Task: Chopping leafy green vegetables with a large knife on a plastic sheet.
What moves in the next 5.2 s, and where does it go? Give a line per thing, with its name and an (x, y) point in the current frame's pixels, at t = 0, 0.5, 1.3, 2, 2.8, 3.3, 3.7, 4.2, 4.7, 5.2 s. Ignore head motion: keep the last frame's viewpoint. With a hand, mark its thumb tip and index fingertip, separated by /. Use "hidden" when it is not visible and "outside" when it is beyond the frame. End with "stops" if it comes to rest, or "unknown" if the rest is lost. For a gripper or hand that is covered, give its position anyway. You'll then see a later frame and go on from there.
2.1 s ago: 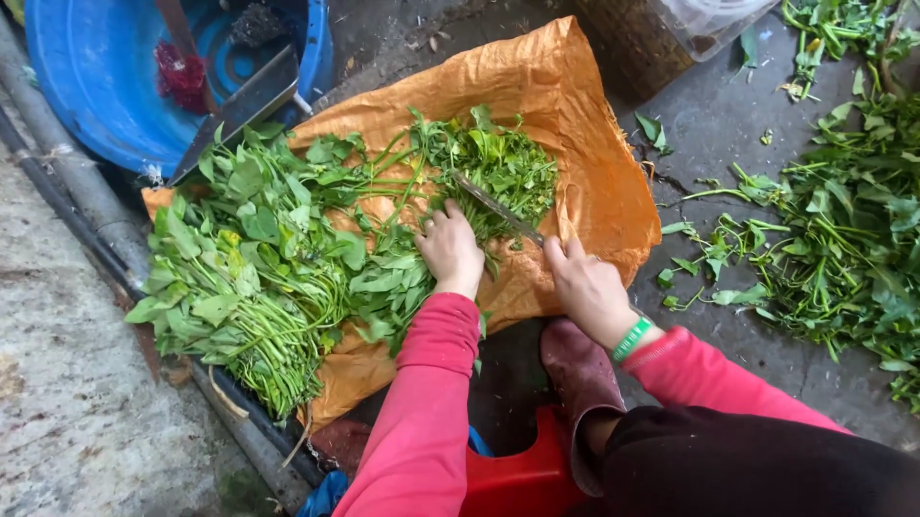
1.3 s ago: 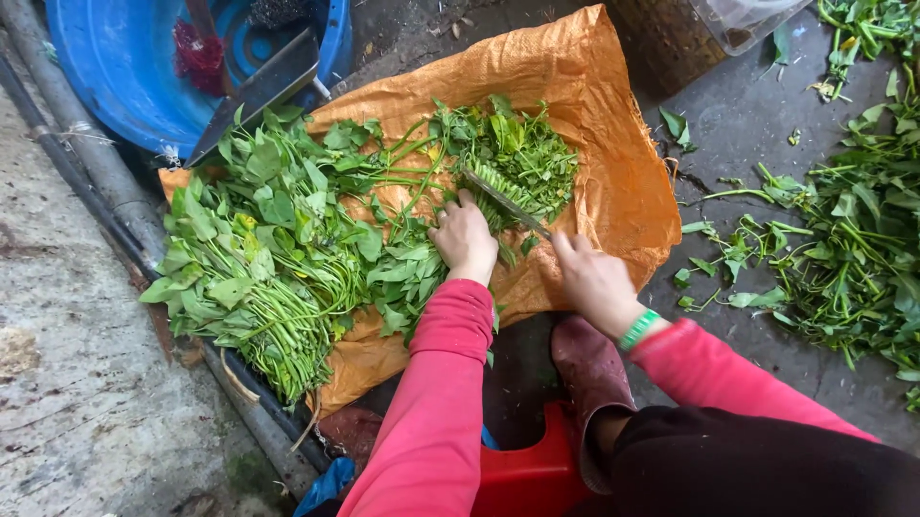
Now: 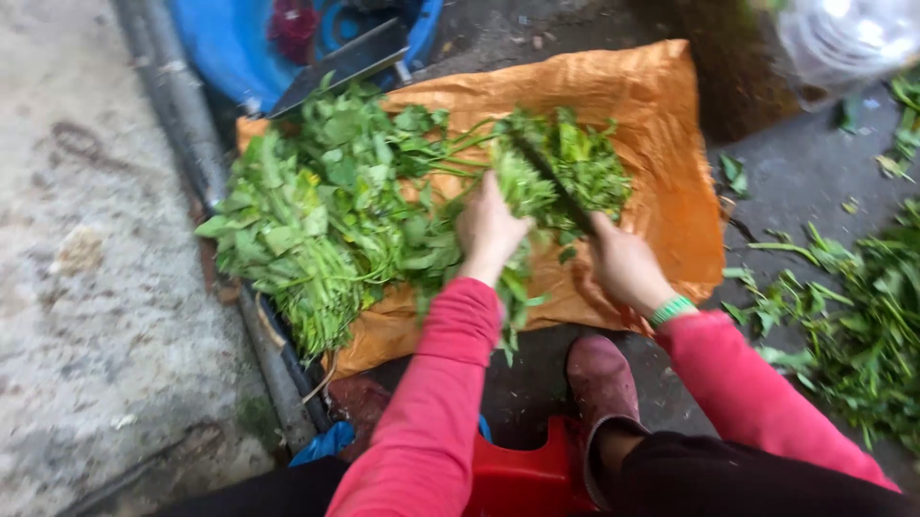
large dark-bladed knife: (558, 187) (549, 211) (549, 180) (529, 185) (525, 196) (542, 233) (507, 198) (546, 200) stops
bunch of leafy greens: (471, 241) (482, 236) (469, 243) (474, 241) (471, 241) (471, 244) (462, 243) (442, 190) (435, 216) (461, 263)
left hand: (531, 223)/(494, 178) (535, 215)/(500, 188) (543, 238)/(491, 182) (529, 232)/(502, 201) (522, 232)/(499, 201) (506, 240)/(488, 203) (498, 237)/(485, 204) (475, 213)/(468, 150) (454, 231)/(471, 200) (516, 286)/(483, 203)
right hand: (592, 241)/(595, 228) (599, 256)/(592, 234) (588, 229)/(594, 222) (566, 230)/(564, 216) (561, 240)/(560, 226) (584, 278)/(586, 266) (550, 251)/(547, 233) (572, 252)/(579, 240) stops

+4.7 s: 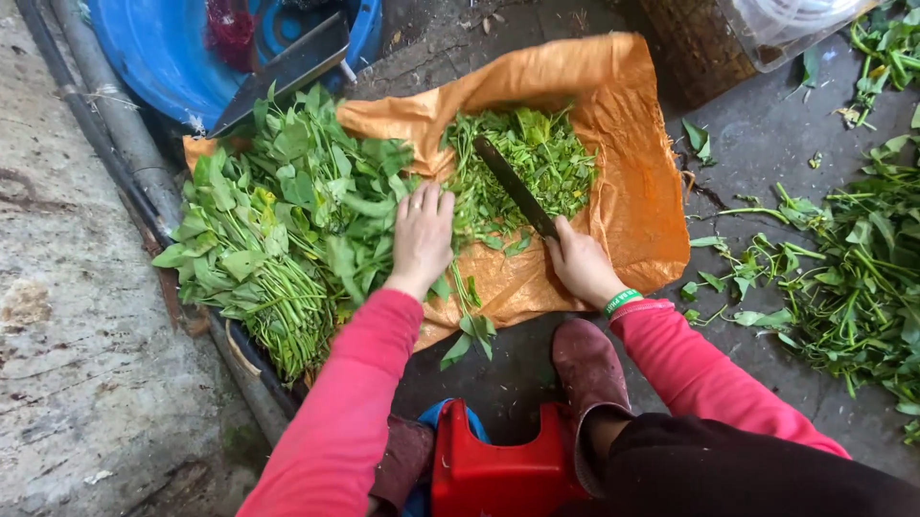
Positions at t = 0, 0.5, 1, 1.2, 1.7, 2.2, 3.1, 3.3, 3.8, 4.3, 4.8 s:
large dark-bladed knife: (520, 192) (521, 191) (521, 194) (568, 177) (550, 179) (524, 166) (534, 188) (518, 161) (544, 214) (508, 173) (553, 156)
bunch of leafy greens: (410, 218) (441, 264) (449, 276) (464, 244) (480, 210) (476, 210) (472, 209) (473, 210) (474, 211) (471, 215) (483, 205)
left hand: (430, 232)/(445, 199) (499, 282)/(456, 201) (482, 276)/(462, 237) (503, 246)/(455, 202) (511, 212)/(491, 173) (512, 215)/(491, 174) (512, 213)/(491, 173) (520, 213)/(493, 175) (512, 211)/(487, 174) (517, 218)/(488, 182) (546, 198)/(500, 143)
right hand: (549, 240)/(558, 228) (549, 239)/(558, 226) (553, 243)/(559, 230) (576, 236)/(583, 220) (582, 241)/(589, 229) (557, 223)/(555, 202) (566, 243)/(564, 221) (553, 212)/(554, 200) (588, 263)/(587, 250) (543, 222)/(545, 209) (580, 220)/(589, 210)

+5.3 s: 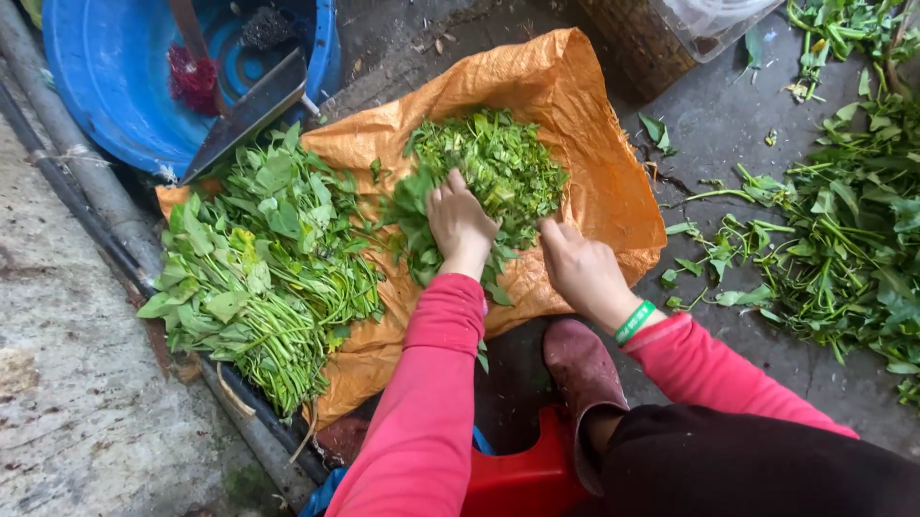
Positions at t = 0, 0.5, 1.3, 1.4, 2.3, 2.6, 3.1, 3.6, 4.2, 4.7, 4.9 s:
large dark-bladed knife: (510, 203) (484, 183) (513, 216) (498, 203) (499, 209) (476, 180) (518, 174) (508, 199) (500, 205) (502, 199) (508, 221)
bunch of leafy greens: (451, 227) (453, 231) (453, 231) (453, 231) (453, 232) (450, 233) (454, 201) (458, 216) (455, 224) stops
left hand: (497, 221)/(449, 172) (474, 221)/(457, 190) (489, 224)/(457, 195) (484, 225)/(458, 195) (481, 222)/(459, 198) (486, 230)/(454, 199) (487, 198)/(443, 168) (503, 207)/(450, 164) (490, 223)/(459, 192) (495, 222)/(451, 186) (493, 219)/(456, 194)
right hand: (546, 246)/(548, 230) (529, 235)/(522, 208) (564, 271)/(558, 251) (543, 253)/(536, 231) (543, 260)/(538, 236) (519, 225)/(517, 212) (554, 232)/(559, 214) (546, 249)/(550, 233) (552, 257)/(546, 236) (542, 242)/(542, 227) (560, 272)/(555, 249)

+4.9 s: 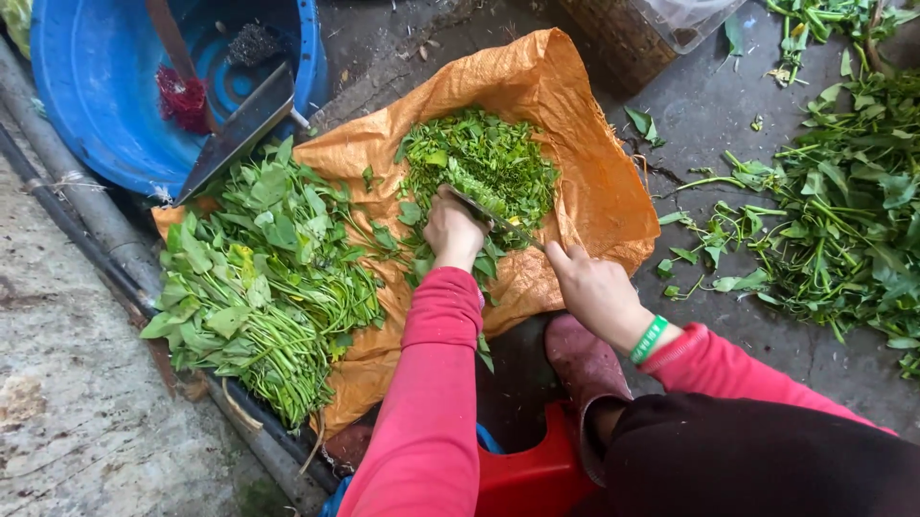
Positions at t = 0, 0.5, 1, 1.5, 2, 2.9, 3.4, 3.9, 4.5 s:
large dark-bladed knife: (503, 224) (483, 180) (521, 191) (496, 219) (474, 199) (460, 194) (515, 171) (485, 197) (469, 175)
bunch of leafy greens: (454, 230) (454, 237) (464, 214) (461, 229) (457, 237) (453, 234) (458, 217) (460, 214) (465, 215)
left hand: (489, 222)/(450, 200) (487, 229)/(439, 202) (501, 216)/(450, 170) (502, 222)/(449, 187) (482, 236)/(447, 205) (479, 236)/(444, 205) (497, 215)/(452, 171) (496, 221)/(444, 177) (487, 221)/(450, 191)
right hand: (560, 271)/(553, 248) (522, 222)/(524, 206) (548, 246)/(554, 234) (557, 265)/(546, 244) (529, 247)/(521, 231) (514, 239)/(507, 222) (544, 233)/(552, 223) (540, 245)/(533, 226) (524, 220)/(519, 204)

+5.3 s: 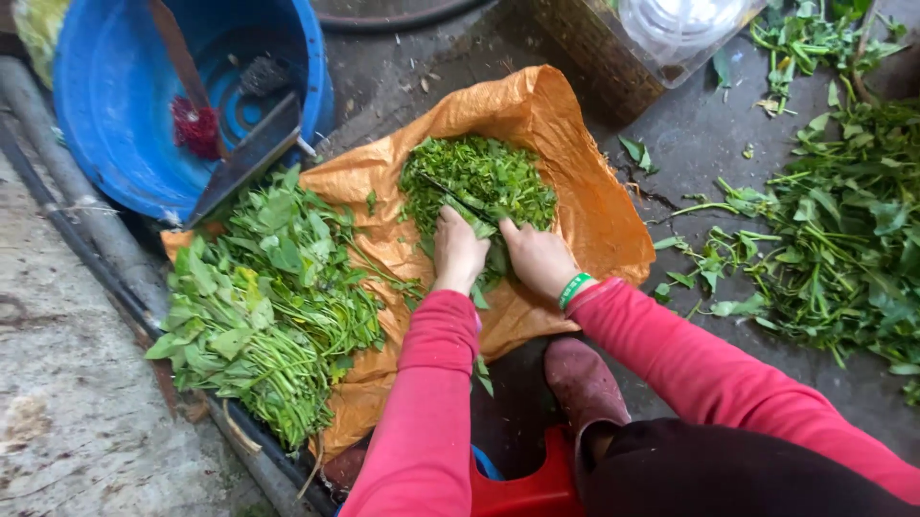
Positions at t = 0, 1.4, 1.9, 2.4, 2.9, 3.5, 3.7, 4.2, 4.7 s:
large dark-bladed knife: (469, 204) (455, 208) (482, 206) (486, 223) (495, 238) (494, 193) (490, 211) (494, 224) (467, 206)
bunch of leafy greens: (467, 236) (459, 242) (436, 206) (458, 225) (461, 236) (458, 210) (471, 216) (460, 228) (449, 234)
left hand: (483, 239)/(451, 212) (475, 250)/(454, 233) (461, 220)/(438, 198) (476, 227)/(453, 205) (469, 244)/(445, 213) (470, 222)/(456, 192) (482, 219)/(471, 190) (468, 227)/(453, 218) (458, 233)/(444, 227)
right hand: (518, 244)/(513, 228) (502, 244)/(498, 232) (533, 251)/(531, 237) (529, 266)/(531, 256) (548, 288)/(539, 265) (527, 252)/(534, 241) (535, 257)/(540, 248) (547, 271)/(541, 253) (513, 249)/(510, 234)

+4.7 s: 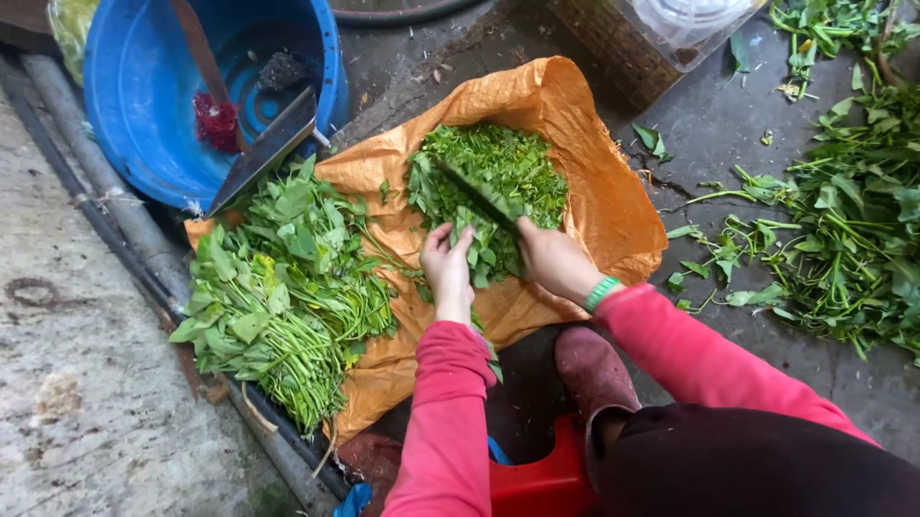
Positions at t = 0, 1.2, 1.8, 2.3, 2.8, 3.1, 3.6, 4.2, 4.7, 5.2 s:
large dark-bladed knife: (482, 201) (499, 194) (481, 205) (484, 226) (482, 228) (497, 233) (452, 261) (573, 150) (436, 237) (550, 219)
bunch of leafy greens: (463, 228) (460, 202) (463, 220) (449, 222) (459, 241) hidden hidden hidden hidden hidden
bunch of long-stemmed leafy greens: (328, 247) (328, 247) (328, 247) (328, 247) (328, 247) (328, 247) (329, 262) (292, 290) (424, 342) (417, 355)
left hand: (471, 228)/(458, 221) (470, 198)/(458, 190) (472, 212)/(465, 207) (457, 218)/(453, 207) (468, 234)/(462, 229) (385, 279)/(389, 245) (356, 297)/(389, 269) (329, 318)/(325, 314) (435, 330)/(418, 329) (417, 341)/(402, 338)
right hand: (527, 244)/(525, 229) (537, 250)/(545, 241) (528, 250)/(530, 236) (525, 263)/(532, 254) (518, 270)/(518, 252) (534, 279)/(543, 268) (512, 296)/(520, 284) (679, 182)/(681, 153) (541, 279)/(549, 242) (629, 247)/(648, 216)

